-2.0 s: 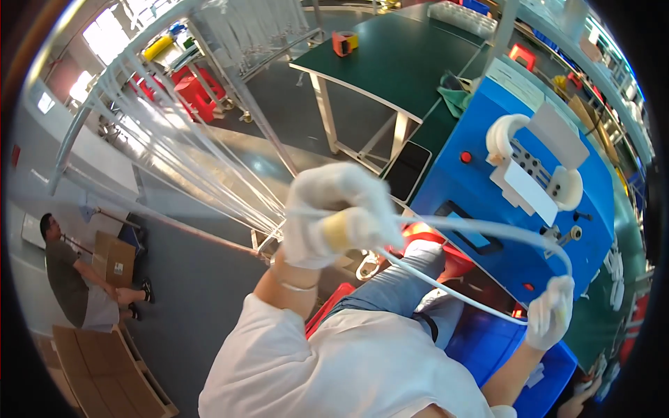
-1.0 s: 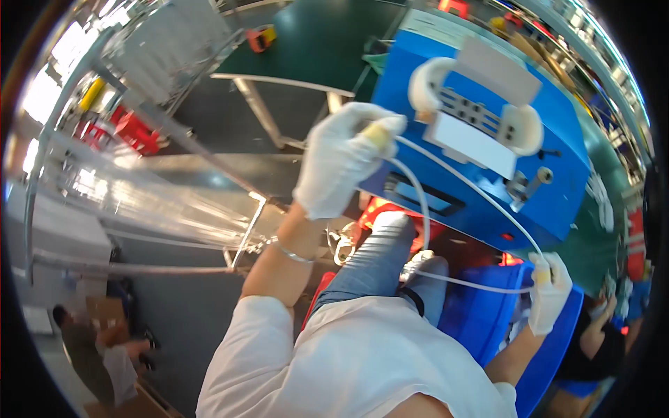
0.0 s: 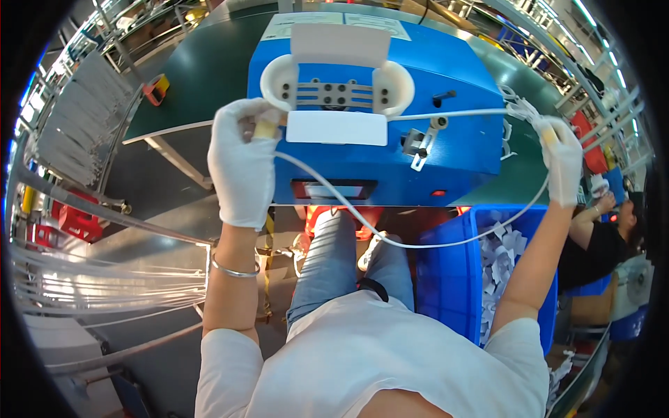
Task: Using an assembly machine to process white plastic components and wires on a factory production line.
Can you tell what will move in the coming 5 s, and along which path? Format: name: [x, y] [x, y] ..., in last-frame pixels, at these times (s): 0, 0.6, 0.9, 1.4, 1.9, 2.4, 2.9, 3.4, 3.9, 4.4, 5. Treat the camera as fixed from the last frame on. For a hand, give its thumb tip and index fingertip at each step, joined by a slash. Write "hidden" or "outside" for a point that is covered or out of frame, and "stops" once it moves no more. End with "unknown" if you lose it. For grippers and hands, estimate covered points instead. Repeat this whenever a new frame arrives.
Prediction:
white cable: [476, 113] [491, 122] [483, 131] [436, 125] [430, 122] [384, 126] [394, 99] [334, 62] stops
left hand: [281, 114]/[271, 104] [286, 214]/[285, 183] [376, 266]/[384, 258] [359, 271]/[361, 260] [382, 279]/[388, 275] [339, 254]/[365, 229] [336, 28]/[357, 29] [304, 59]/[312, 49] [306, 47]/[319, 23] [314, 67]/[321, 46] [299, 56]/[302, 33]
right hand: [543, 120]/[536, 123] [537, 140]/[531, 143] [535, 164]/[531, 170] [488, 157]/[480, 167] [490, 158]/[483, 175] [477, 123]/[479, 123] [378, 5]/outside [382, 79]/[374, 57] [355, 32]/[343, 41] [366, 57]/[352, 49] [326, 56]/[348, 65]

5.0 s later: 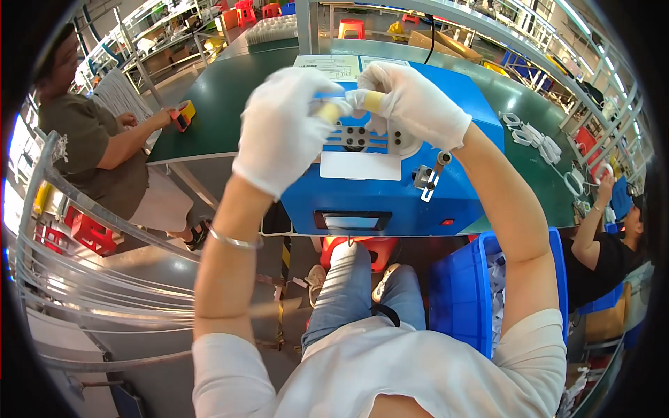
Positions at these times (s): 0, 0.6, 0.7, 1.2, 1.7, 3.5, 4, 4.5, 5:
white cable: [350, 102] [333, 100] [333, 100] [316, 109] [320, 111] [515, 172] stops
white cardboard cable sleeve: [359, 134] [354, 130] [353, 129] [323, 148] [332, 149] [514, 162] stops
white cardboard cable sleeve: hidden hidden hidden hidden hidden [506, 279] [507, 283] [497, 263] [392, 189]
left hand: [325, 101]/[328, 82] [311, 169]/[332, 184] [329, 164]/[350, 159] [359, 197]/[356, 155] [282, 147]/[283, 142] [352, 228]/[331, 194] [377, 221]/[366, 194] [464, 252]/[472, 216] [326, 144]/[331, 115]
right hand: [348, 102]/[365, 108] [374, 121]/[362, 102] [374, 115]/[361, 97] [373, 123]/[364, 124] [378, 119]/[368, 117] [486, 290]/[485, 294] [519, 290]/[519, 288] [529, 249]/[516, 227] [458, 144]/[446, 110]

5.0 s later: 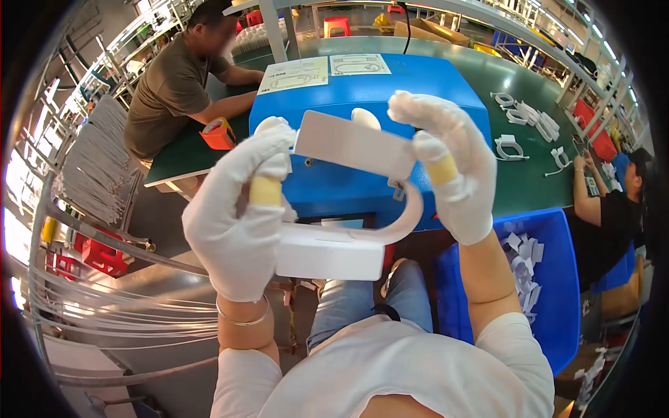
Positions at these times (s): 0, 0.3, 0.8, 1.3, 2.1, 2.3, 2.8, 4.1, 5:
white cardboard cable sleeve: [350, 196] [320, 138] [322, 133] [337, 127] [317, 136] stops
white cable: hidden hidden hidden hidden [166, 300] [210, 304] [337, 316] [452, 137] [457, 141]
left hand: [272, 161]/[273, 131] [255, 130]/[255, 110] [294, 178]/[300, 184] [201, 206]/[192, 198] [336, 312]/[347, 292] [359, 301]/[373, 271] [140, 329]/[154, 335] [270, 158]/[261, 158] [373, 290]/[380, 284]
right hand: [412, 140]/[401, 102] [384, 113]/[380, 92] [360, 101]/[358, 88] [372, 95]/[366, 69] [204, 298]/[192, 247] [242, 331]/[229, 302] [505, 220]/[482, 219] [510, 135]/[512, 139] [523, 158]/[524, 169]

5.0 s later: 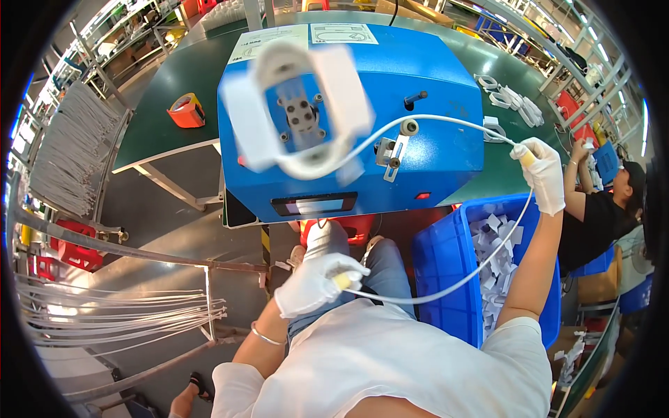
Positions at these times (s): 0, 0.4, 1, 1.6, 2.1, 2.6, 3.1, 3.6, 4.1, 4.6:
white cable: [450, 120] [429, 123] [408, 120] [377, 130] [385, 91] [253, 95] [301, 75] [279, 76] [277, 75] [259, 82]
left hand: [358, 275]/[364, 269] [360, 281]/[365, 272] [378, 283]/[383, 275] [307, 287]/[329, 256] [293, 32]/[317, 29] [221, 88]/[238, 78] [274, 86]/[281, 71] [274, 91]/[279, 62] [277, 85]/[274, 75] [236, 132]/[231, 103]
right hand: [516, 143]/[515, 154] [483, 142]/[485, 154] [477, 143]/[475, 157] [458, 117]/[462, 117] [388, 18]/[389, 15] [356, 78]/[333, 59] [324, 68]/[326, 63] [316, 71]/[306, 65] [299, 70]/[319, 65] [289, 69]/[303, 74]

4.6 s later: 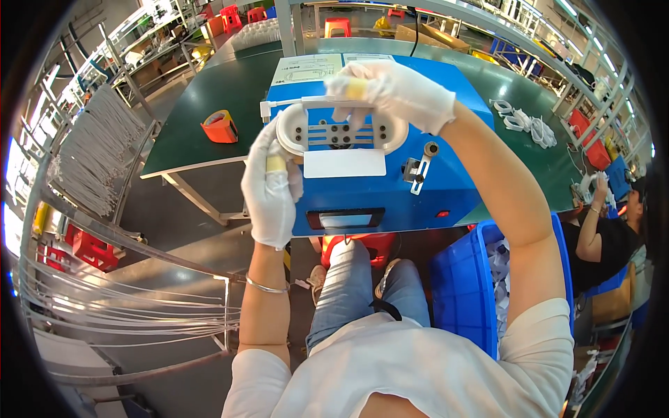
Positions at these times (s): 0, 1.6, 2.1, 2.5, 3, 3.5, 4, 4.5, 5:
white cardboard cable sleeve: [343, 133] [504, 171] [504, 171] [504, 171] [504, 171] [504, 171] [504, 171] hidden hidden
white cable: [314, 102] [509, 183] stops
white cardboard cable sleeve: hidden [515, 256] [498, 247] [464, 275] [339, 131] stops
left hand: [283, 145]/[278, 119] [326, 210]/[295, 169] [403, 230]/[394, 208] [455, 252]/[479, 245] [292, 113]/[289, 93] [282, 106]/[289, 91] [317, 170]/[328, 179] [182, 206]/[165, 197] [148, 231]/[153, 209]
right hand: [335, 94]/[343, 99] [498, 257]/[497, 256] [512, 262]/[511, 255] [458, 247]/[444, 240] [437, 140]/[427, 130] [397, 109]/[389, 103] [375, 93]/[367, 78] [388, 91]/[382, 74] [325, 154]/[305, 112]

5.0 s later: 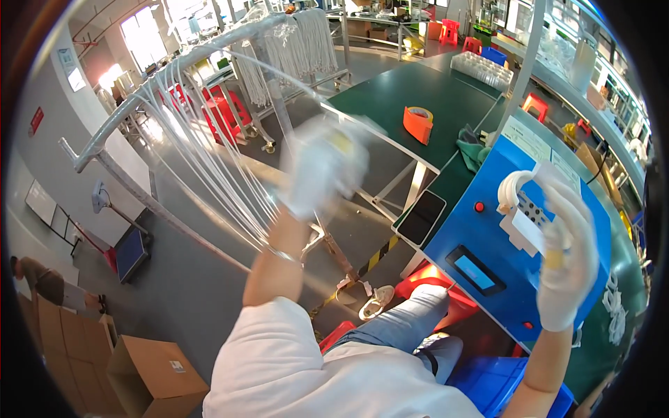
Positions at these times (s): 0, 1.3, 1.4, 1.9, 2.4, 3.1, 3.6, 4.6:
white cable: [293, 84] [519, 285] [527, 279] [559, 294] [591, 282] [593, 278] [582, 292] [569, 273]
left hand: [351, 152]/[370, 141] [508, 241]/[502, 246] [491, 206]/[487, 210] [498, 193]/[494, 192] [493, 195]/[488, 171] [441, 231]/[446, 207] [462, 348]/[471, 345] [466, 345]/[473, 342]
right hand: [545, 225]/[551, 190] [537, 332]/[530, 334] [548, 334]/[543, 336] [567, 327]/[565, 329] [610, 300]/[608, 302] [608, 302]/[603, 304] [596, 327]/[590, 333] [589, 305]/[581, 313]

